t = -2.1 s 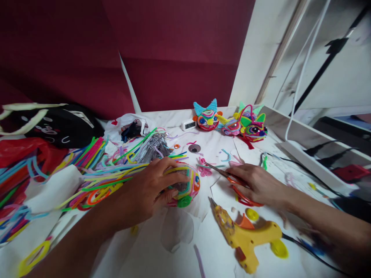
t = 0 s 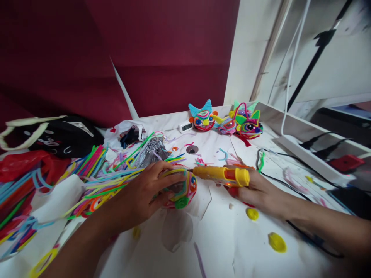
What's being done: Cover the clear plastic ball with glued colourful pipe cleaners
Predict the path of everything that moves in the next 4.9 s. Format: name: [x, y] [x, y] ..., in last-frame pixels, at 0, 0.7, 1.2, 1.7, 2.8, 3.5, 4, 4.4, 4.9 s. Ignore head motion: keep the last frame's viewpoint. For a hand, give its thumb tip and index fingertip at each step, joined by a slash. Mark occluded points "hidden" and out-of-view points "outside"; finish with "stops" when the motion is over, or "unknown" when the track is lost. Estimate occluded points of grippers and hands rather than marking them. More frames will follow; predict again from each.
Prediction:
yellow hot glue gun: [225, 176] [220, 175] [220, 175] [219, 173] [219, 174] [218, 173] [230, 186] [227, 214] [229, 230]
right hand: [233, 192]/[231, 192] [227, 193]/[224, 192] [227, 191]/[228, 192] [227, 189]/[230, 191] [228, 190]/[228, 192] [227, 188]/[228, 192] [237, 200]/[230, 192] [245, 223]/[227, 205] [211, 197]/[187, 182]

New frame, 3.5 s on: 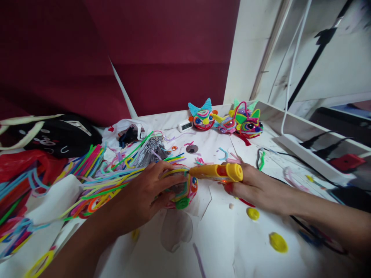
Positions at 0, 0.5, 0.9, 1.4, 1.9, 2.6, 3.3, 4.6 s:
yellow hot glue gun: [219, 173] [231, 186] [228, 214] [230, 231] stops
left hand: [173, 192]/[188, 180] [174, 192]/[189, 180] [174, 193]/[188, 181] [176, 193]/[191, 180] [177, 193]/[191, 179] [178, 194]/[192, 181] [179, 194]/[188, 176] [154, 173]/[157, 157]
right hand: [228, 188]/[229, 192] [239, 200]/[232, 192] [247, 223]/[228, 205] [211, 197]/[187, 181] [211, 198]/[190, 184] [207, 198]/[190, 184] [209, 201]/[191, 188] [211, 196]/[189, 178]

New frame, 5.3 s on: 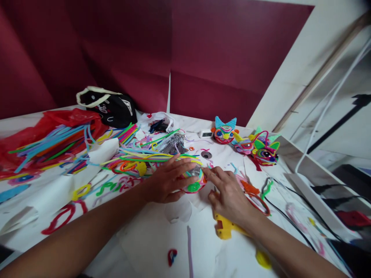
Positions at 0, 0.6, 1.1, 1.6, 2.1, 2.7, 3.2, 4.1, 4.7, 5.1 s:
left hand: [184, 191]/[198, 181] [184, 186]/[184, 155] [179, 172]/[189, 161] [180, 169]/[188, 162] stops
right hand: [214, 192]/[201, 170] [216, 195]/[201, 170] [218, 197]/[201, 173] [218, 199]/[201, 174] [218, 199]/[200, 174] [218, 199]/[201, 174] [219, 199]/[201, 174] [217, 197]/[201, 175] [218, 197]/[202, 175] [221, 193]/[205, 174]

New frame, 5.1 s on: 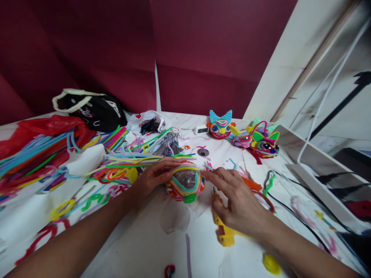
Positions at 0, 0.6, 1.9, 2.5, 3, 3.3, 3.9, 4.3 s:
yellow hot glue gun: [226, 229] [226, 229] [226, 222] [223, 186] [200, 180] [198, 180] [201, 178] [203, 180]
right hand: [220, 197]/[200, 177] [223, 191]/[205, 175] [243, 231]/[225, 211] [231, 205]/[235, 212] [215, 199]/[220, 200] [212, 197]/[218, 198] [215, 196]/[222, 199] [217, 202]/[223, 201]

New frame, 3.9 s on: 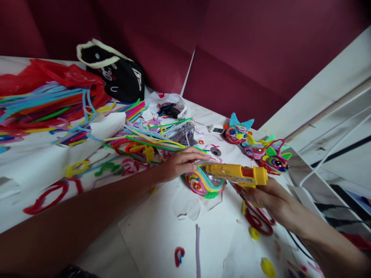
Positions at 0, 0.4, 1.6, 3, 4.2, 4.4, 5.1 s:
yellow hot glue gun: [237, 175] [241, 178] [265, 242] [238, 263] stops
right hand: [244, 196]/[248, 200] [248, 202]/[252, 203] [269, 247]/[253, 221] [206, 191]/[201, 173] stops

